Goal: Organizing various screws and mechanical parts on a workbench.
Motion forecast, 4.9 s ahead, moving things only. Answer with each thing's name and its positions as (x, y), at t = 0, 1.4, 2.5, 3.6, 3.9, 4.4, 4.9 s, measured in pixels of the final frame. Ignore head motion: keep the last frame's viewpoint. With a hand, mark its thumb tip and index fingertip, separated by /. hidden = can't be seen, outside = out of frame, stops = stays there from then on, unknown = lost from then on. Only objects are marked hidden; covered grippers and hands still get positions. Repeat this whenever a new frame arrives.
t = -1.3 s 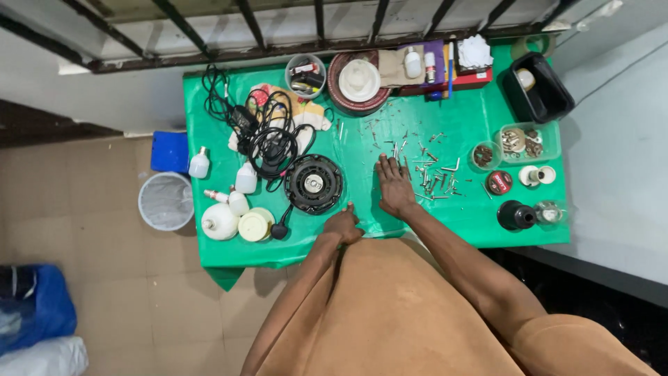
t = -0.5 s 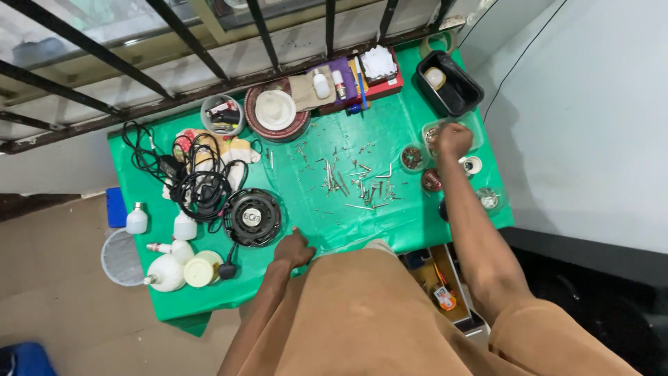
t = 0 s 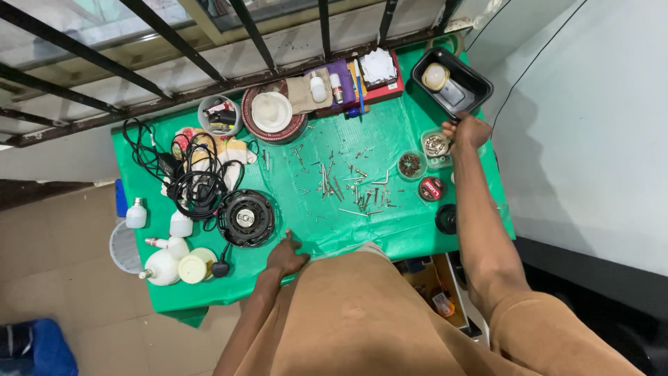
black rectangular plastic tray: (452, 82) (308, 229) (306, 229) (301, 231) (298, 235) (300, 234) (284, 237)
small yellowish jar with white lid: (435, 76) (296, 235) (405, 225) (412, 226) stops
left hand: (306, 258)/(298, 245) (270, 251)/(267, 240) (288, 237)/(289, 227) (260, 240)/(259, 238) (265, 240)/(264, 238) (272, 241)/(270, 237) (280, 249)/(273, 236)
right hand: (459, 113)/(459, 118) (302, 235)/(300, 229) (409, 234)/(406, 238) (345, 220)/(347, 215) (324, 223)/(330, 213) (332, 226)/(332, 206) (315, 248)/(320, 245)

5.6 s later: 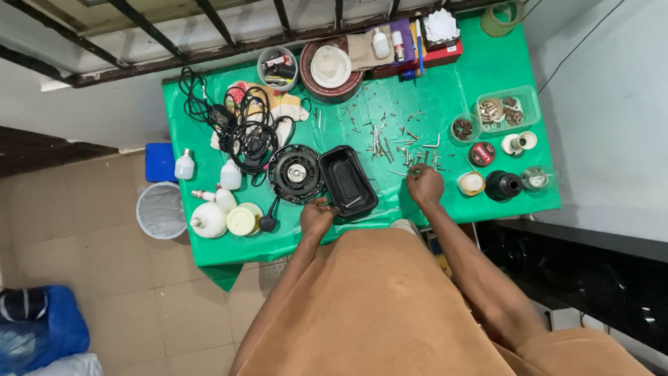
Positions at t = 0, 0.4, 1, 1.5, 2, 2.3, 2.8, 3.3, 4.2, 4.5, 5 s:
black rectangular plastic tray: (348, 182) (344, 186) (344, 186) (344, 186) (344, 186) (344, 186) (344, 186) (344, 186) (341, 185) (336, 183) (294, 184)
long thin silver nail: (397, 173) (396, 171) (368, 180) (345, 188) hidden hidden hidden hidden hidden hidden hidden
left hand: (337, 211)/(325, 201) (327, 209)/(326, 205) (328, 227)/(327, 211) (322, 227)/(327, 210) (322, 232)/(329, 214) (321, 231)/(320, 211) (322, 232)/(320, 212) (324, 233)/(317, 208) (329, 201)/(317, 197) (323, 204)/(317, 200) (292, 210)/(285, 207)
right hand: (411, 176)/(412, 168) (411, 175)/(408, 170) (399, 171)/(404, 171) (375, 179)/(375, 180) (369, 188)/(372, 179) (366, 190)/(371, 178) (373, 186)/(374, 184) (378, 179)/(379, 179) (376, 186)/(378, 182) (366, 188)/(367, 184) (371, 176)/(372, 177)

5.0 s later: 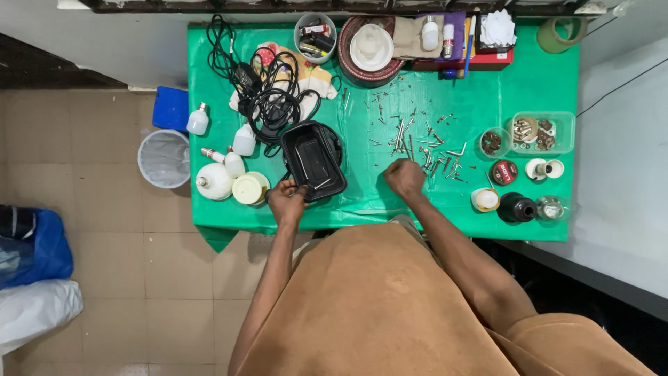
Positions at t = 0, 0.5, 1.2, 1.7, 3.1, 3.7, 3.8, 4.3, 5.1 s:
black rectangular plastic tray: (313, 161) (306, 161) (336, 163) (349, 168) (367, 167) (362, 155) stops
left hand: (305, 187)/(298, 182) (300, 187)/(293, 182) (324, 187)/(318, 182) (334, 194)/(327, 189) (352, 192)/(344, 184) (332, 213)/(335, 190) (333, 214)/(335, 190) (334, 219)/(337, 193) (332, 222)/(339, 198)
right hand: (391, 168)/(392, 169) (386, 164)/(386, 162) (422, 147)/(425, 143) (378, 144)/(376, 139) (381, 156)/(383, 154) (354, 99)/(358, 101) (349, 95)/(354, 97) (350, 99)/(365, 97) (364, 115)/(369, 111)

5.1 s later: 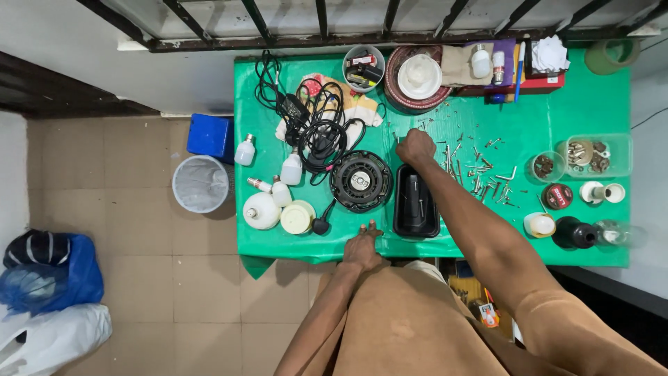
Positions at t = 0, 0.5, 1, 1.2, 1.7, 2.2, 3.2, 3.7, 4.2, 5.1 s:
left hand: (375, 257)/(381, 231) (373, 258)/(380, 233) (374, 241)/(378, 224) (380, 236)/(380, 220) (389, 248)/(380, 219) (386, 243)/(380, 221) (379, 241)/(377, 222) stops
right hand: (405, 147)/(410, 143) (410, 150)/(416, 143) (425, 172)/(429, 171) (426, 164)/(428, 161) (399, 136)/(401, 135) (416, 154)/(418, 154) (421, 188)/(428, 184) (428, 149)/(430, 145) (435, 156)/(434, 156) (434, 142)/(436, 143)

